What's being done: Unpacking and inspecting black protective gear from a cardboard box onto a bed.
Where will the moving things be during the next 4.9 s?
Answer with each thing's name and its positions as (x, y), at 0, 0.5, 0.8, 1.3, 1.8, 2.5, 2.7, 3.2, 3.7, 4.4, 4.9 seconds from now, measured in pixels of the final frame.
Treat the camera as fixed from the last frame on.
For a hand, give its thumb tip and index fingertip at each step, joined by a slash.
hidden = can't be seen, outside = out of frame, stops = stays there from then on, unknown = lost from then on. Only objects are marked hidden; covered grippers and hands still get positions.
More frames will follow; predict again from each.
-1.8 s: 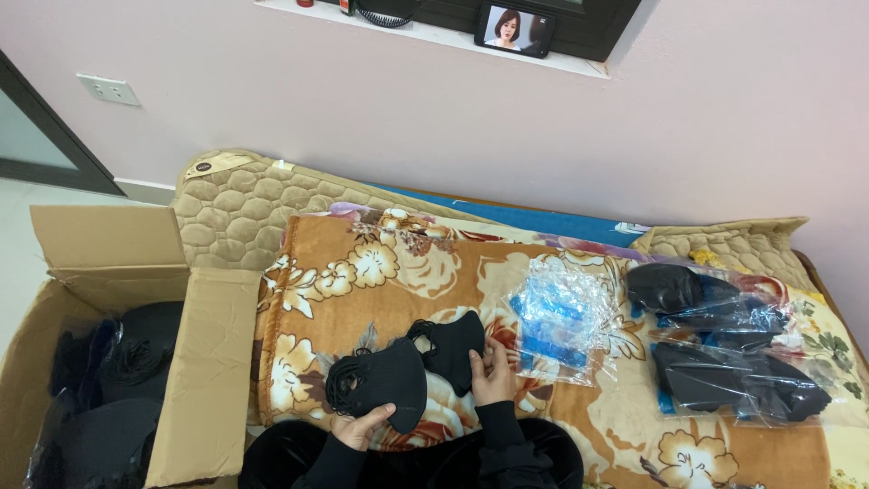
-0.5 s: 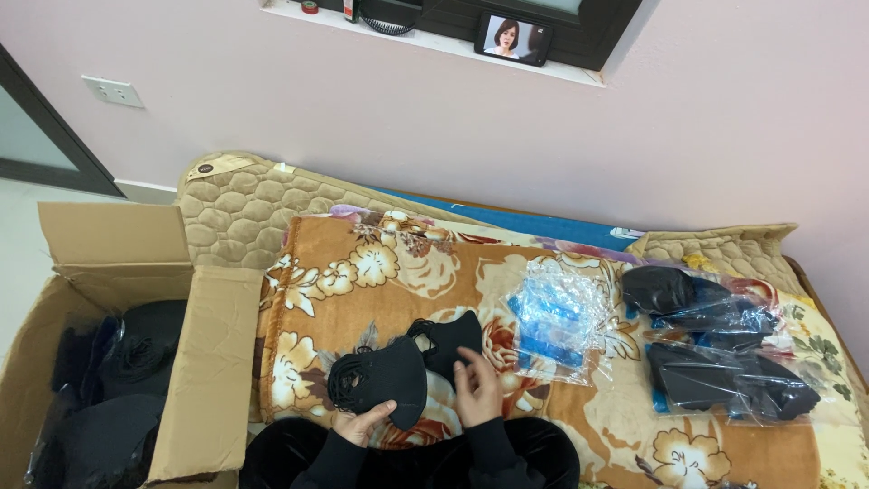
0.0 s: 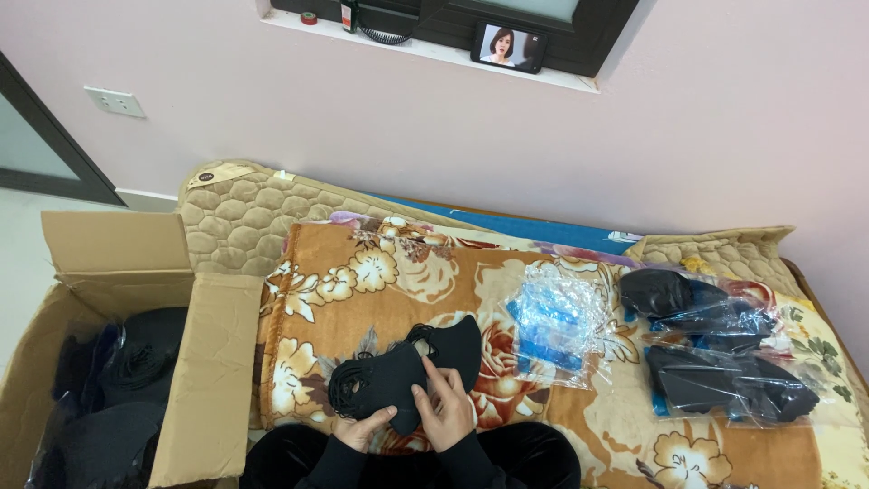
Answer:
black face mask: hidden hidden hidden (397, 378) (398, 377) (439, 361) (447, 352) (451, 354) (451, 354) (451, 351) (454, 343)
left hand: (395, 408)/(380, 382) (396, 407)/(382, 382) (396, 408)/(382, 383) (396, 408)/(380, 384) (397, 409)/(384, 384) (389, 409)/(383, 394) (385, 409)/(379, 388) (384, 413)/(381, 395) (385, 421)/(386, 405) (390, 410)/(382, 393) (390, 401)/(381, 385)
right hand: (416, 388)/(426, 356) (418, 386)/(426, 364) (416, 386)/(421, 365) (417, 385)/(422, 368) (414, 389)/(420, 384) (458, 366)/(463, 376) (470, 355)/(470, 361) (468, 361)/(469, 365) (466, 361)/(481, 355) (466, 359)/(478, 346) (423, 376)/(427, 360)

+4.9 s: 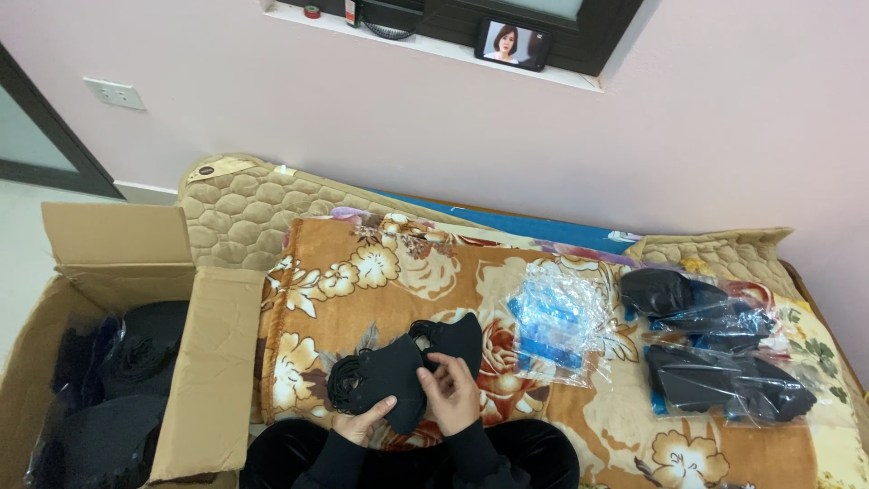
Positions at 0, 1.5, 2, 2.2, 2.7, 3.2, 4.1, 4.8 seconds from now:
black face mask: (396, 372) (454, 350) (454, 352) (454, 352) (453, 351) (454, 350) stops
right hand: (425, 372)/(429, 357) (480, 352)/(481, 354) (477, 355)/(483, 347) (476, 355)/(486, 345) (474, 355)/(483, 342) (476, 354)/(484, 342) (415, 384)/(415, 372) (421, 387)/(418, 378)

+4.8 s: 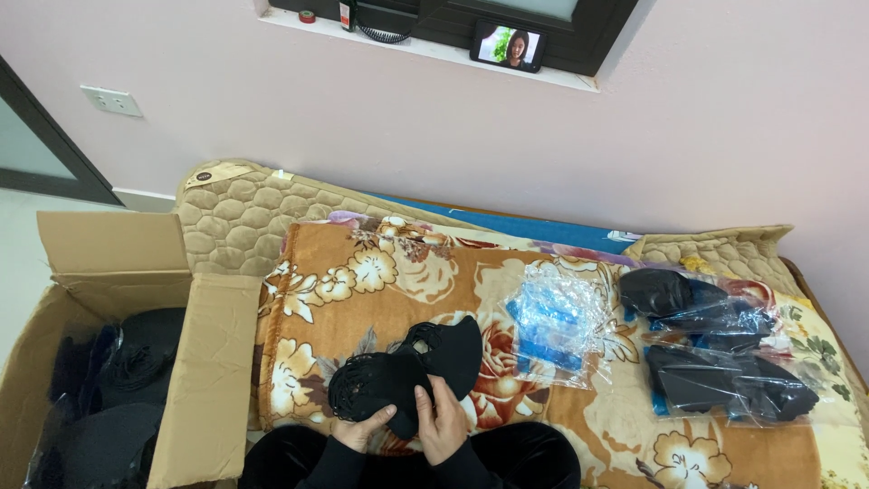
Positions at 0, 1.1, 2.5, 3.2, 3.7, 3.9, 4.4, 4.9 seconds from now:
black face mask: (388, 384) (454, 354) (454, 352) (456, 349) (456, 349) (456, 349) hidden hidden
black face mask: hidden hidden hidden hidden (393, 381) (389, 383) (447, 355) (452, 353)
right hand: (419, 390)/(417, 381) (472, 356)/(478, 352) (472, 356)/(486, 347) (420, 386)/(423, 365) (413, 397)/(417, 389) (422, 391)/(423, 386) (467, 366)/(474, 362) (472, 358)/(473, 355)

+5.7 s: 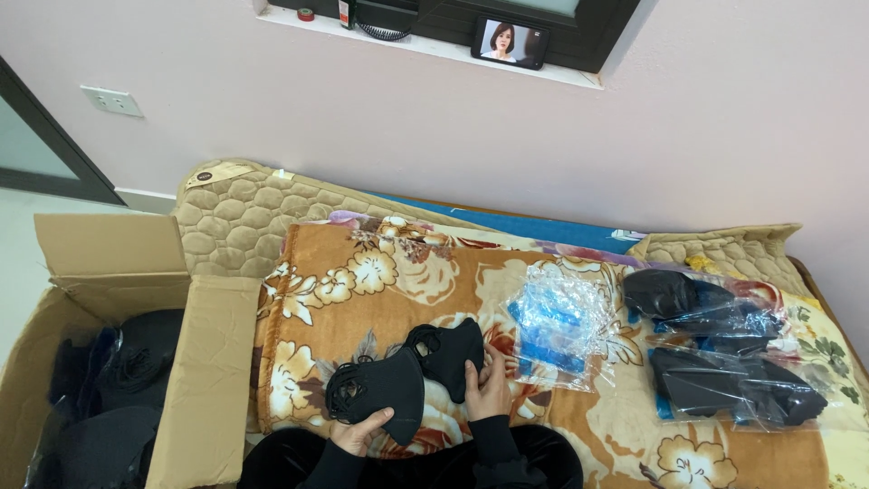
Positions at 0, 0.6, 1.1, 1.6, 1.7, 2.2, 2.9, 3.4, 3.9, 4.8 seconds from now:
black face mask: hidden hidden hidden (392, 389) (392, 389) (393, 389) (393, 388) (393, 387) (453, 355) (453, 358)
right hand: (470, 362)/(483, 345) (469, 363)/(479, 345) (435, 380)/(443, 367) (413, 393)/(426, 398) (413, 394)/(426, 391) (416, 393)/(428, 379) (421, 394)/(424, 395) (429, 392)/(434, 389) (480, 356)/(484, 361) (472, 360)/(483, 353)

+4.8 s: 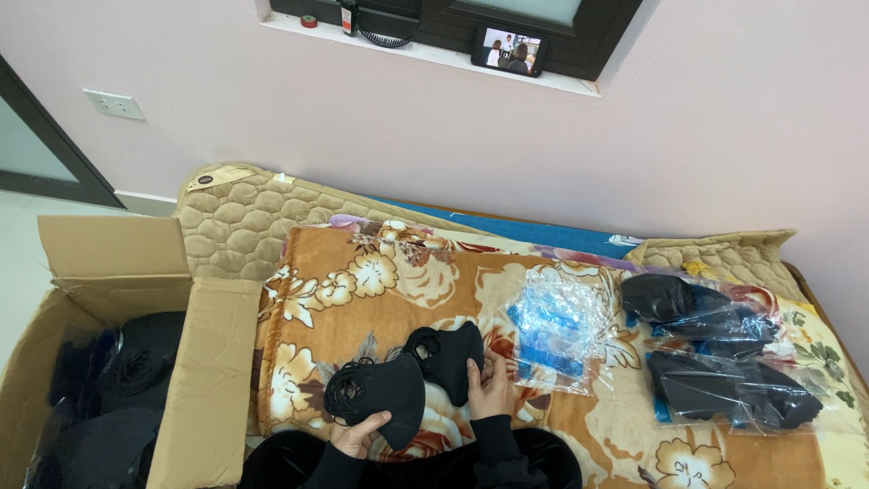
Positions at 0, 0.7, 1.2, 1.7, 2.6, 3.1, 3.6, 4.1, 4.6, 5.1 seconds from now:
black face mask: hidden hidden hidden hidden (389, 387) (455, 353) stops
left hand: (387, 411)/(374, 386) (388, 411)/(375, 386) (391, 424)/(391, 402) (394, 409)/(379, 384) stops
right hand: (471, 360)/(482, 354) (471, 360)/(479, 348) (472, 361)/(480, 349) (420, 390)/(427, 365) (422, 397)/(423, 385) (479, 353)/(478, 358) (473, 358)/(480, 351) (470, 359)/(483, 343) (471, 359)/(480, 343) (436, 384)/(433, 372)

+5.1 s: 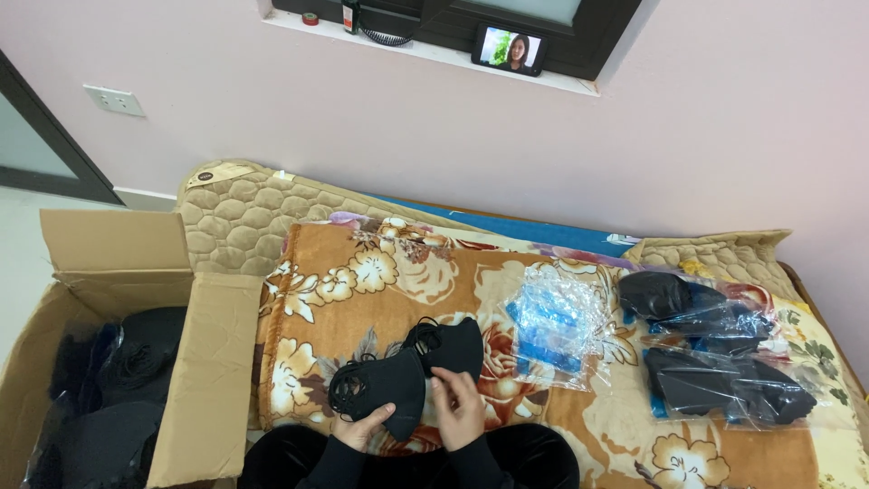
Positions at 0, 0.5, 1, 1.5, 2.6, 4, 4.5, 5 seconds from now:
black face mask: hidden hidden hidden (394, 386) (452, 354) stops
right hand: (435, 381)/(433, 369) (412, 393)/(419, 369) (411, 394)/(423, 366) (409, 391)/(420, 381) (477, 353)/(474, 357) (468, 359)/(470, 343) (456, 367)/(450, 357) (413, 396)/(417, 377)

